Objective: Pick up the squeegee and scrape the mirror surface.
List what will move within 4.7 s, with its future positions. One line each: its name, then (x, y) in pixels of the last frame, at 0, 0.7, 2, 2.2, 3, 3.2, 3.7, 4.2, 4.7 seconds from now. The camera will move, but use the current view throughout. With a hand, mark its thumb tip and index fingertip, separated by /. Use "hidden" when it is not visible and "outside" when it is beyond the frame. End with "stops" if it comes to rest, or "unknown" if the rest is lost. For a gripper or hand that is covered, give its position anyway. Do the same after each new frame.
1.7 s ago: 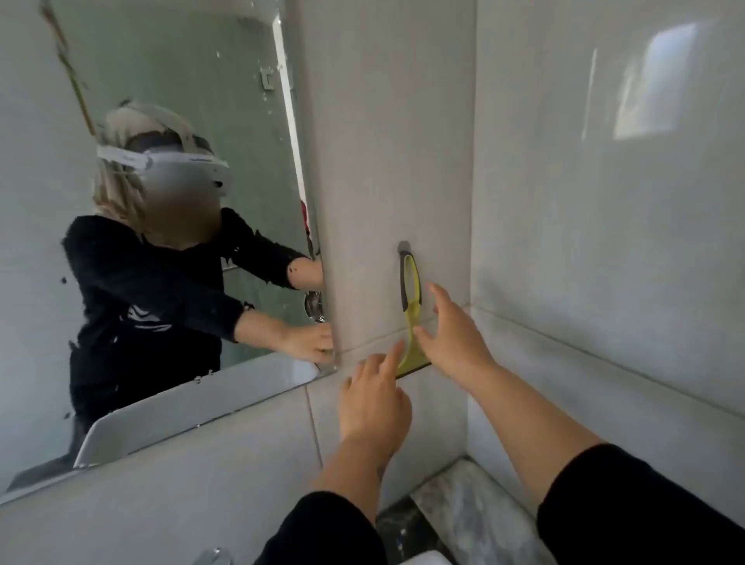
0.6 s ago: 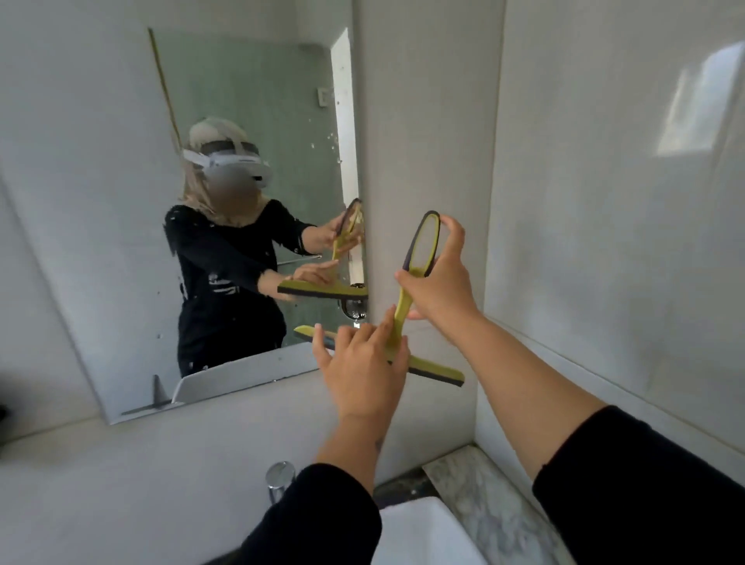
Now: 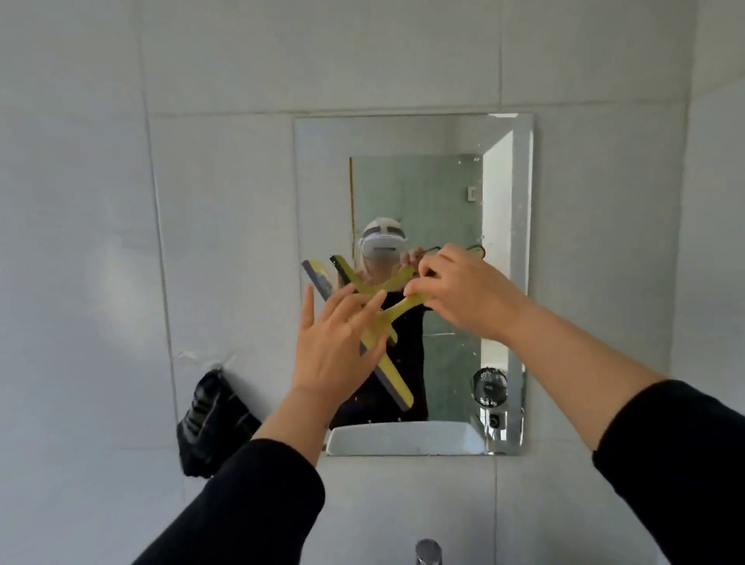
yellow-green squeegee: (393, 312) (324, 152) (483, 166) (499, 172) (459, 227) (422, 231) (358, 239) (386, 245) (454, 240)
left hand: (386, 332)/(382, 294) (352, 273)/(329, 231) (369, 287)/(344, 240) (371, 290)/(344, 240) (357, 298)/(322, 254) (354, 319)/(315, 278) (354, 331)/(316, 290) (358, 329)/(320, 289) (389, 333)/(355, 284)
right hand: (430, 304)/(413, 293) (343, 149)/(313, 128) (502, 174)/(484, 151) (513, 183)/(499, 160) (454, 236)/(466, 215) (419, 242)/(432, 221) (354, 253)/(358, 225) (405, 253)/(379, 230) (467, 252)/(449, 229)

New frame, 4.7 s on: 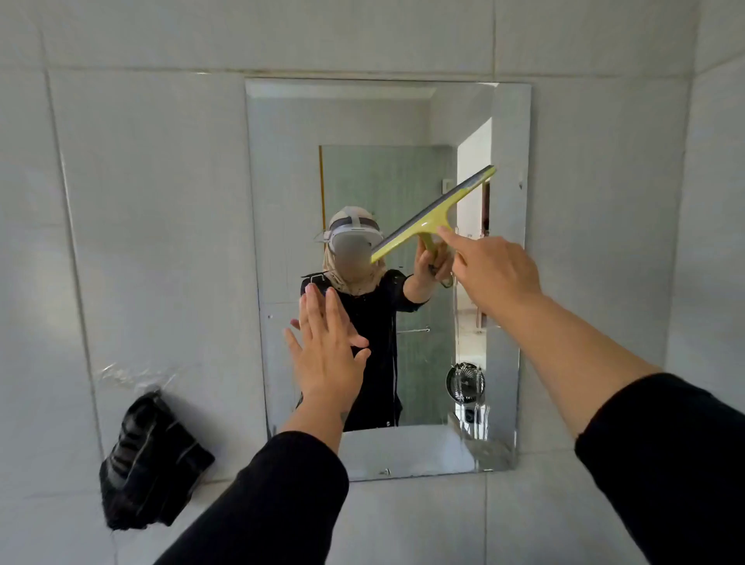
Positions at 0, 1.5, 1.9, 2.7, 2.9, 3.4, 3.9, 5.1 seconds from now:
yellow-green squeegee: (443, 230) (347, 296) (332, 312) (455, 318) (489, 331) (470, 372) (399, 380) (346, 420)
left hand: (367, 341)/(325, 284) (295, 373)/(247, 319) (293, 371)/(242, 319) (371, 377)/(346, 315) (372, 382)/(349, 321) (368, 383)/(346, 321) (313, 376)/(287, 329) (314, 405)/(290, 364)
right hand: (459, 244)/(437, 217) (337, 316)/(349, 279) (342, 336)/(325, 301) (476, 342)/(452, 307) (500, 360)/(487, 321) (464, 405)/(473, 364) (385, 412)/(401, 370) (382, 445)/(339, 405)

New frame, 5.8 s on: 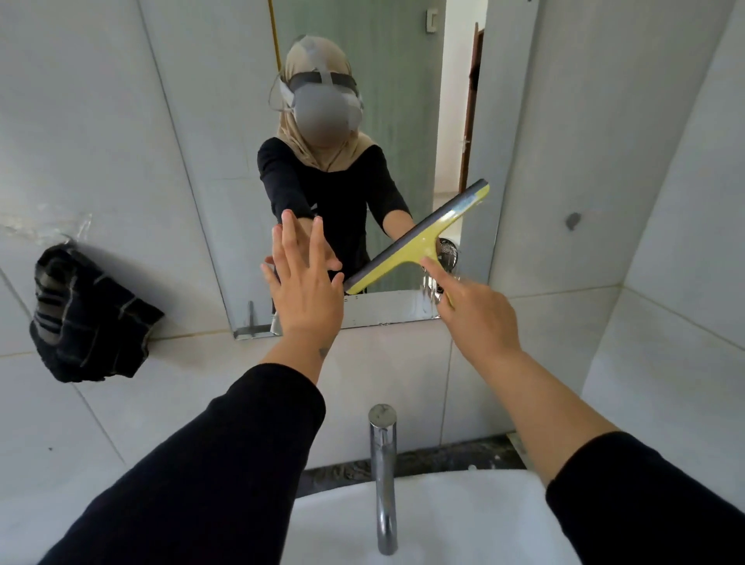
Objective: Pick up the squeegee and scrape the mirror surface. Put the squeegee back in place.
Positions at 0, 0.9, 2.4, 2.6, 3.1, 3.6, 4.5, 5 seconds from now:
yellow-green squeegee: (428, 259) (388, 322) (404, 351) (429, 356) (510, 371) (548, 310) (566, 296) (577, 288)
left hand: (338, 274)/(318, 219) (273, 261)/(262, 208) (313, 296)/(297, 239) (344, 309)/(332, 251) (488, 291)/(473, 234) (470, 267)/(447, 223) (515, 353)/(507, 320) (415, 313)/(416, 280)
right hand: (448, 291)/(426, 249) (383, 353)/(389, 313) (423, 379)/(404, 337) (442, 381)/(425, 340) (520, 365)/(495, 340) (575, 266)/(639, 244) (551, 259)/(575, 223) (441, 256)/(446, 224)

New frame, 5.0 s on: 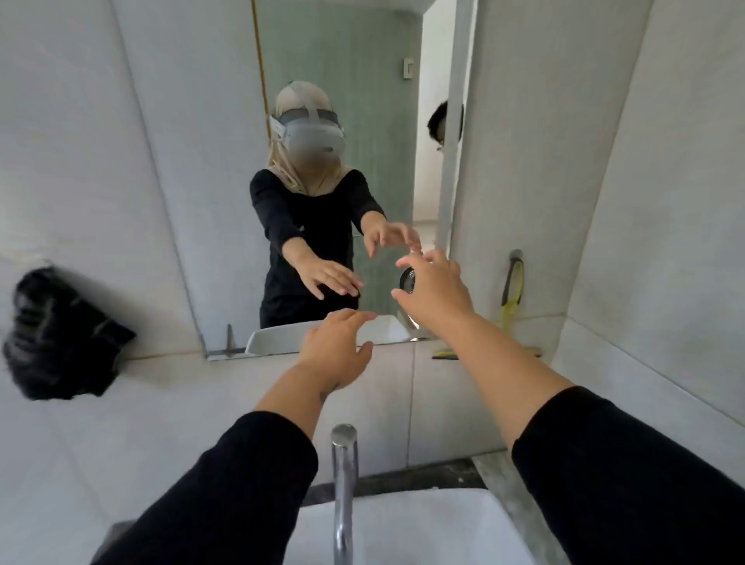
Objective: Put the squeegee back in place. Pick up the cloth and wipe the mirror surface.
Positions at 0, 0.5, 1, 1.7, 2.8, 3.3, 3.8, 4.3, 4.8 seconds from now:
black plaid cloth: (63, 335) (63, 335) (36, 324) outside outside (446, 19) (306, 47) (213, 117) (363, 138)
left hand: (371, 337)/(374, 307) (52, 336)/(25, 294) (25, 319)/(1, 273) (135, 66)/(81, 0) (208, 100)/(115, 24) (202, 97)/(120, 35) (197, 164)/(129, 95) (218, 205)/(148, 152) (246, 220)/(164, 160)
right hand: (394, 286)/(400, 258) (79, 309)/(66, 271) (11, 288)/(19, 249) outside outside outside outside (151, 106)/(138, 30) (313, 118)/(321, 56)

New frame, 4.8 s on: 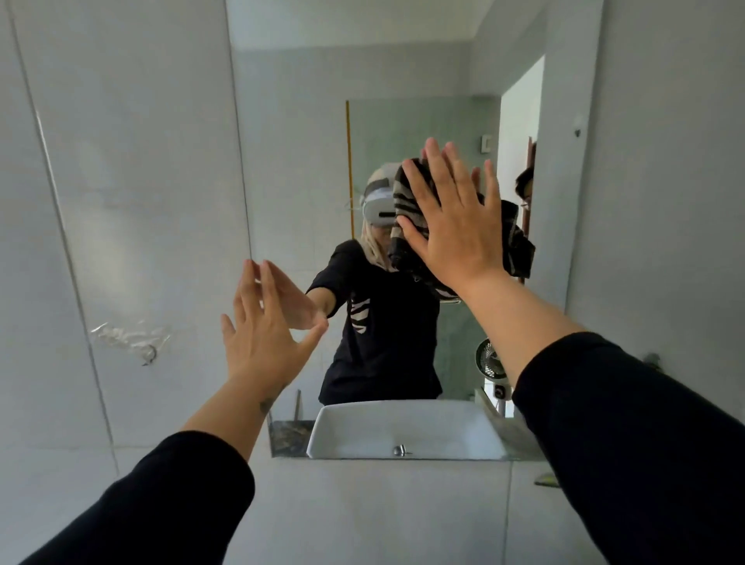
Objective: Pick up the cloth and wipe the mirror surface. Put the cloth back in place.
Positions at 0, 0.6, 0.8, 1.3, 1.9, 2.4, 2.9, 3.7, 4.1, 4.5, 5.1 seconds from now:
black plaid cloth: (456, 231) (541, 282) (491, 293) (321, 289) (413, 330) (530, 368) (421, 373) (452, 435) (490, 449) (317, 422) (113, 393)
left hand: (328, 314)/(258, 258) (326, 321)/(260, 261) (327, 321)/(262, 261) (297, 364)/(239, 308) (314, 382)/(251, 322) (324, 384)/(255, 325) (313, 380)/(252, 325) (301, 426)/(260, 384) (312, 427)/(260, 387) (307, 437)/(280, 375) (67, 373)/(100, 366)
right hand: (403, 213)/(414, 155) (522, 251)/(557, 217) (465, 262)/(499, 225) (272, 283)/(278, 228) (371, 319)/(378, 275) (514, 341)/(542, 310) (385, 357)/(397, 321) (415, 426)/(412, 389) (471, 423)/(497, 390) (295, 393)/(306, 339) (135, 348)/(73, 338)

